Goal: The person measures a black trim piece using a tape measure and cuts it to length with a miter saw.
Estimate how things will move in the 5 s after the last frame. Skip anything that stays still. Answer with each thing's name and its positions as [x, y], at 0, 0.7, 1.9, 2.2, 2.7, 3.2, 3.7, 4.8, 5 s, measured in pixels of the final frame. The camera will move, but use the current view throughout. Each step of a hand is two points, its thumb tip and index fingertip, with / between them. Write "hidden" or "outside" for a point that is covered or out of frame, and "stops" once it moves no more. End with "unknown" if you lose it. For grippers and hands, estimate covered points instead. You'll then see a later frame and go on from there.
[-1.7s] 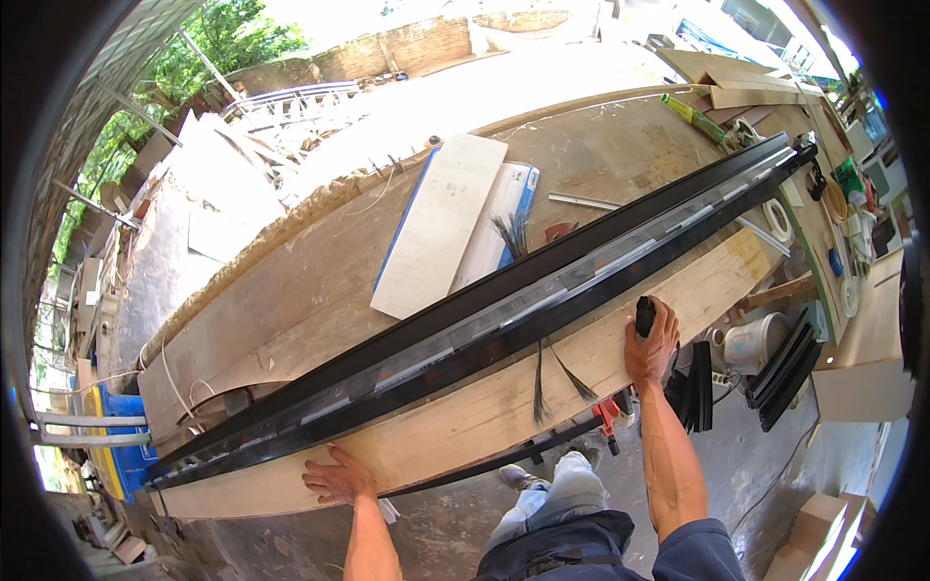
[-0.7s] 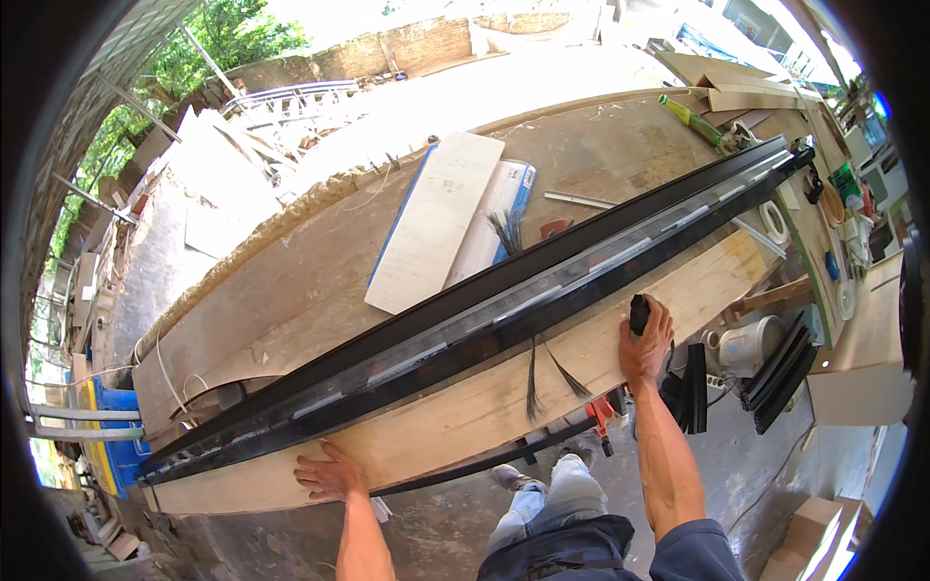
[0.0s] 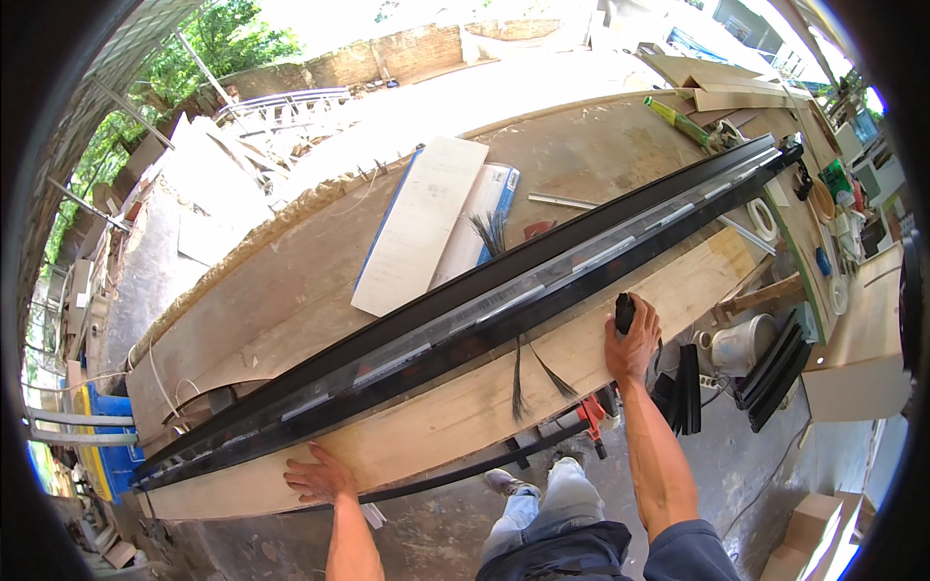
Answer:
black and yellow tape measure: [625, 312] [613, 309] [596, 304] [620, 318] stops
long black trim piece: [468, 471] [468, 471] [468, 471] [468, 471] [468, 471] [472, 467] [478, 474] [519, 496] [512, 500]
left hand: [310, 446]/[290, 463] [292, 436]/[270, 450] outside [565, 577]/outside [454, 492]/[453, 495] [404, 464]/[404, 472] [388, 488]/[403, 492] [432, 558]/[437, 543] [430, 552]/[437, 538]
right hand: [613, 318]/[632, 294] [605, 320]/[629, 293] [577, 320]/[619, 284] [617, 356]/[648, 318] [579, 456]/[576, 449] [567, 435]/[562, 425] [571, 441]/[571, 428] [591, 453]/[600, 431] [592, 454]/[596, 435]

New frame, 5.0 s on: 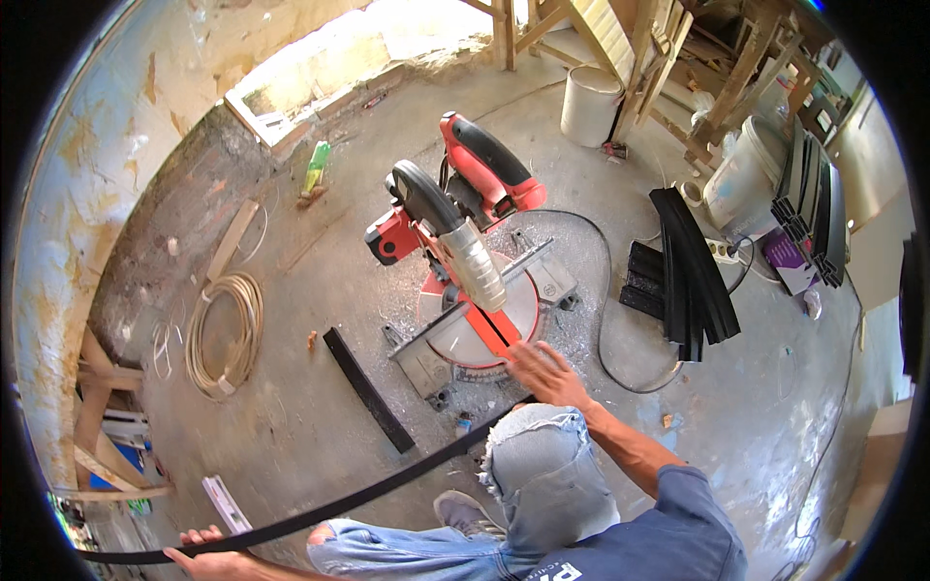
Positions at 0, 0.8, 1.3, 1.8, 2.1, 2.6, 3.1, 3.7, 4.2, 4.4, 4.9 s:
long black trim piece: [341, 505] [317, 437] [349, 427] [308, 446] stops
left hand: [160, 549]/[182, 536] [275, 439]/[286, 445] [309, 433]/[316, 441] [248, 437]/[249, 467] [54, 376]/[73, 363] [53, 356]/[84, 373] [76, 376]/[102, 405] [50, 352]/[83, 378] [53, 356]/[85, 379] [52, 352]/[81, 378] [40, 339]/[68, 355]
right hand: [517, 406]/[516, 361] [520, 302]/[531, 300] [525, 299]/[537, 297] [565, 295]/[569, 289] outside outside outside outside outside outside outside

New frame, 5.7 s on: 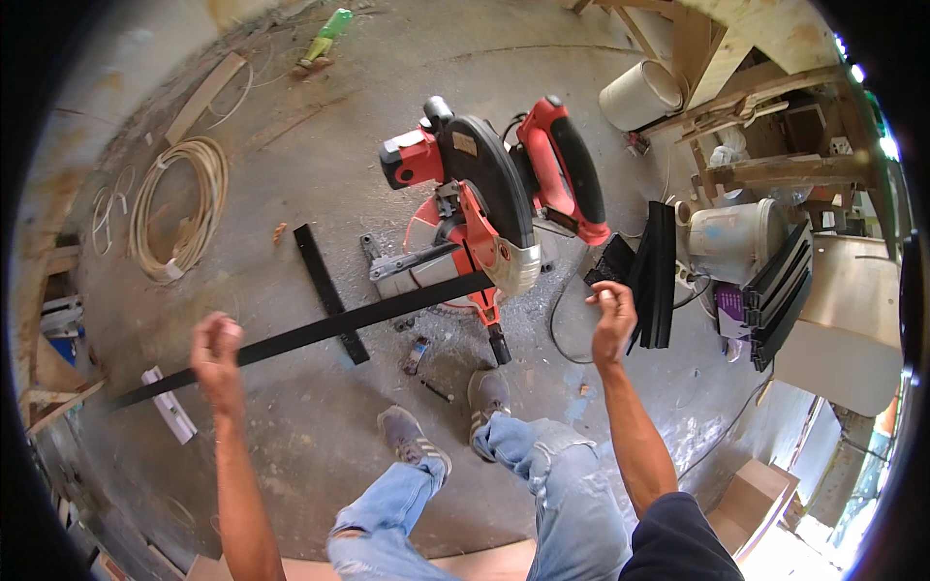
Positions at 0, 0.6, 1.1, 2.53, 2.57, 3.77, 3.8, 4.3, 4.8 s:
long black trim piece: [312, 333] [339, 317] [358, 293] [367, 306] stops
black marker pen: [437, 391] [437, 391] [437, 391] [437, 391] [437, 391] hidden hidden hidden [434, 366]
left hand: [230, 331]/[222, 318] [273, 361]/[268, 335] [307, 330]/[305, 303] [316, 369]/[311, 336] [320, 372]/[314, 342] [369, 115]/[348, 83] outside unknown
right hand: [606, 291]/[599, 286] [525, 263]/[544, 260] [563, 223]/[577, 222] [539, 421]/[557, 413] [534, 423]/[551, 412] [444, 352]/[442, 343] [442, 352]/[440, 343] [449, 359]/[447, 351] [425, 369]/[421, 361]

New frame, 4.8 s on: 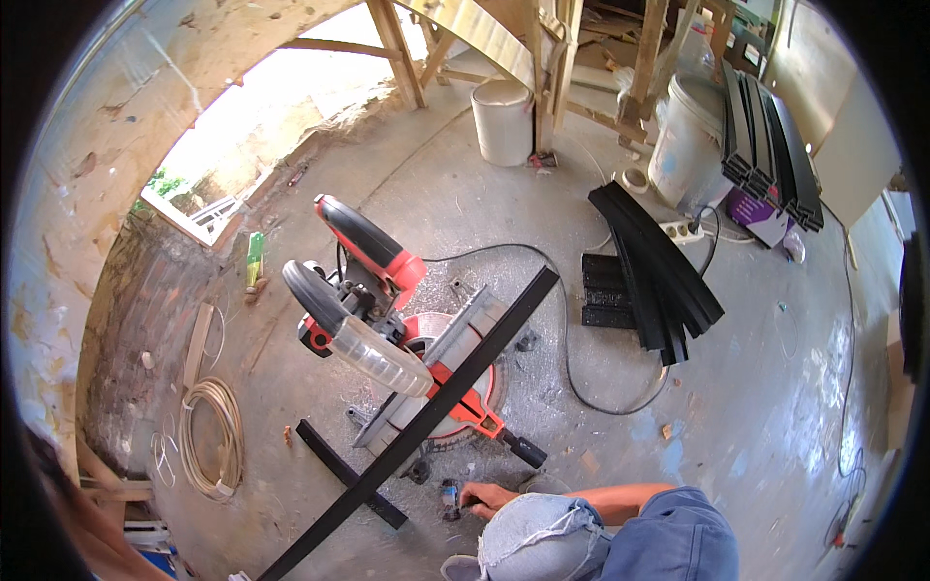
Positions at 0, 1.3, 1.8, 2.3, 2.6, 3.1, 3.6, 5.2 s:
black and yellow tape measure: hidden [312, 512] [309, 512] [324, 513] [328, 512] [335, 507] [340, 507] hidden
black marker pen: [472, 503] [572, 264] [573, 265] [494, 352] [441, 402] [443, 405] stops
right hand: [465, 509]/[460, 503] [554, 266]/[558, 273] [562, 264]/[564, 270] [490, 332]/[471, 339] [434, 398]/[435, 409] [436, 415]/[434, 414] stops

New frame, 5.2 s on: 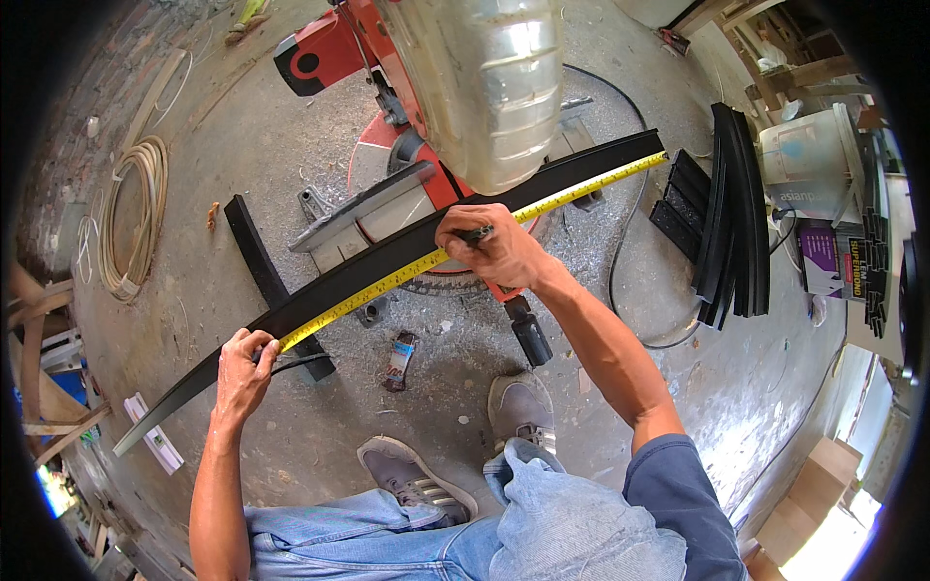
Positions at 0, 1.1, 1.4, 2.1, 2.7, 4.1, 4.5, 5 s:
black and yellow tape measure: hidden [341, 407] [361, 401] [416, 353] [277, 343] stops
black marker pen: [471, 235] [519, 395] [432, 401] [440, 402] stops
right hand: [449, 247]/[449, 240] [507, 423]/[503, 423] [442, 427]/[460, 415] [447, 350]/[445, 342] [659, 152]/[655, 150] stops

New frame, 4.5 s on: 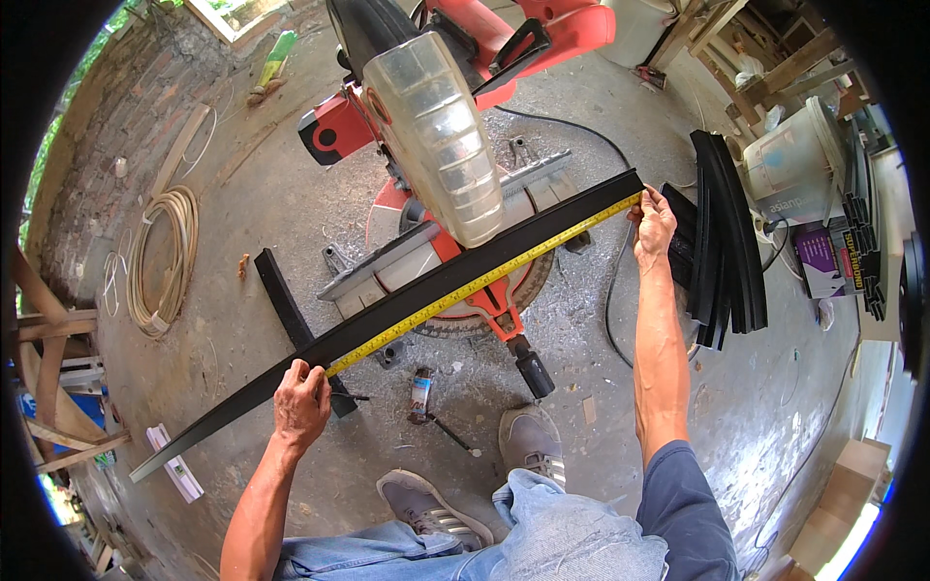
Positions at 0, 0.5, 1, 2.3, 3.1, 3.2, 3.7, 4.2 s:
black and yellow tape measure: [310, 381] [309, 380] [332, 406] [409, 441] stops
long black trim piece: [371, 321] [371, 321] [371, 321] [377, 313] [370, 288] [368, 288] [369, 289] [362, 286]
left hand: [325, 383]/[320, 378] [324, 383]/[320, 378] [340, 402]/[340, 393] [282, 397]/[269, 361] [284, 368]/[285, 322] [283, 369]/[285, 323] [294, 362]/[287, 316] [408, 287]/[410, 257]
right hand: [644, 190]/[642, 184] [644, 191]/[641, 185] [659, 206]/[655, 197] [593, 197]/[584, 212] [594, 162]/[585, 178] [594, 162]/[586, 176] [597, 162]/[588, 174] [614, 164]/[629, 175]

